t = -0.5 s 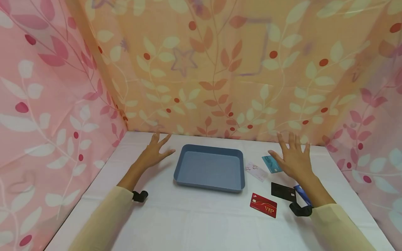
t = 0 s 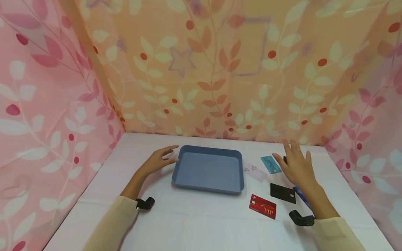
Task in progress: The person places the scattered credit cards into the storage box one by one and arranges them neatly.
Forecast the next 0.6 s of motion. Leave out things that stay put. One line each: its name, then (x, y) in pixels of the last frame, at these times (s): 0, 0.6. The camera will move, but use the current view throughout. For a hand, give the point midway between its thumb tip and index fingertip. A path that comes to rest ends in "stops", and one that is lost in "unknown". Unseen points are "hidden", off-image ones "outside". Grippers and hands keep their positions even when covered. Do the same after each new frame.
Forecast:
right hand: (280, 148) (296, 166)

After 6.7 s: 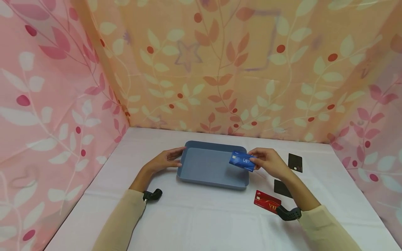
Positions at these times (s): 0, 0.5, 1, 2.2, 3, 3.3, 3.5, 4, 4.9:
dark blue VIP card: (242, 161) (230, 160) (221, 156) (202, 155) (196, 156) stops
right hand: (249, 158) (236, 158) (226, 154) (206, 151) (200, 153) stops

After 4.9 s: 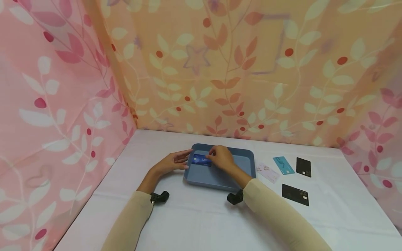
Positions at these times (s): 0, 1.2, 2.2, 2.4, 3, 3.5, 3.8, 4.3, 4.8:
right hand: (207, 156) (237, 163) (278, 172) (284, 175) (290, 183) (294, 190) (296, 193) (297, 195) (297, 197)

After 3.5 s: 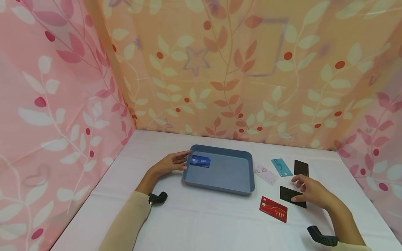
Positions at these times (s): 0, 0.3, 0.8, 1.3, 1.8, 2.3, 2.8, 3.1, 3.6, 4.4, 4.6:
black credit card: (292, 197) (292, 197) (292, 197) (292, 197) (293, 197) (293, 197) (294, 197) (294, 197) (293, 187) (284, 180) (279, 180)
right hand: (292, 192) (294, 195) (294, 196) (295, 198) (296, 199) (296, 199) (298, 198) (300, 196) (298, 186) (288, 178) (284, 178)

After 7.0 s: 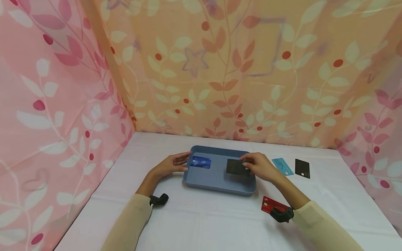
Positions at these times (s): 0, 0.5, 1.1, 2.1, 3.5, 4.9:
black credit card: (238, 167) (231, 167) (227, 167) (222, 165) stops
right hand: (241, 163) (233, 162) (230, 163) (224, 162) (222, 162) (232, 161)

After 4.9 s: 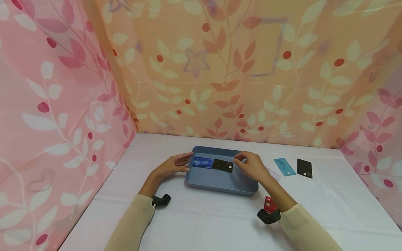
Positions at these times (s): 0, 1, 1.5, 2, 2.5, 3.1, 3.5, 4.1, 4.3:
right hand: (234, 161) (266, 162) (271, 174) (271, 190) (273, 203) (278, 209) stops

